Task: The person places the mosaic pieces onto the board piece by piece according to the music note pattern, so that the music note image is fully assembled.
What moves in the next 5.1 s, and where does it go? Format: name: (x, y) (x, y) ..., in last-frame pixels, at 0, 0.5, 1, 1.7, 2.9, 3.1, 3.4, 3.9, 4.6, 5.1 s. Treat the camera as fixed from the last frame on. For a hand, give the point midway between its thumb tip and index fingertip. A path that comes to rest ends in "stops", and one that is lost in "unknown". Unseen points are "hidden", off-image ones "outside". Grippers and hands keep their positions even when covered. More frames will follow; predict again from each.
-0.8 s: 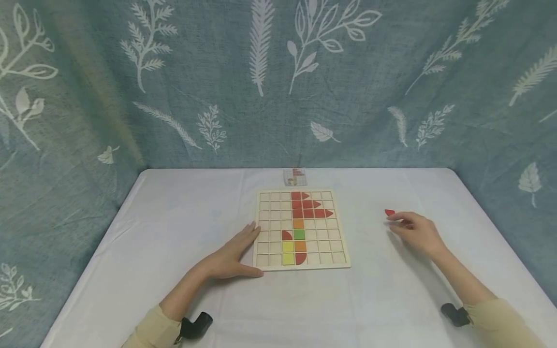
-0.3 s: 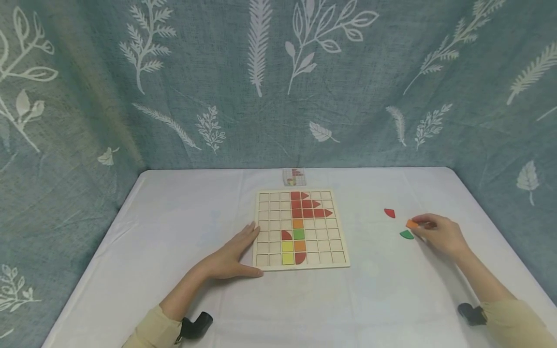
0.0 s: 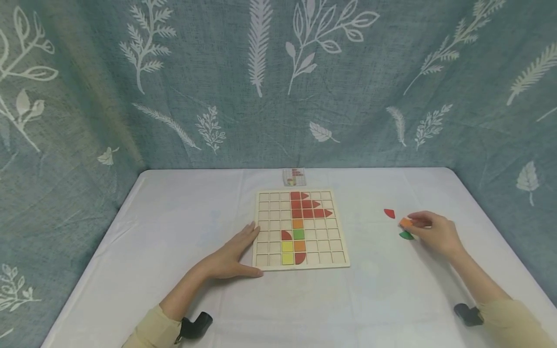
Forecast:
orange square mosaic tile: (406, 222) (346, 225) (287, 244) (275, 246) stops
green quarter-circle mosaic tile: (406, 235) (406, 235) (406, 235) (406, 235) (406, 235) (407, 237) (404, 236) (361, 229) (293, 249) (274, 258)
right hand: (392, 221) (334, 225) (279, 246) (267, 247) (395, 234) (392, 234) (390, 234) (349, 228) (283, 249) (263, 260)

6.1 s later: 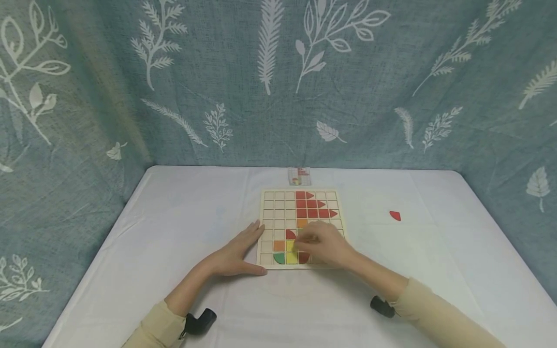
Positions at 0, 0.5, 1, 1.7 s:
right hand: (284, 243) (365, 212) (378, 214) (380, 219)

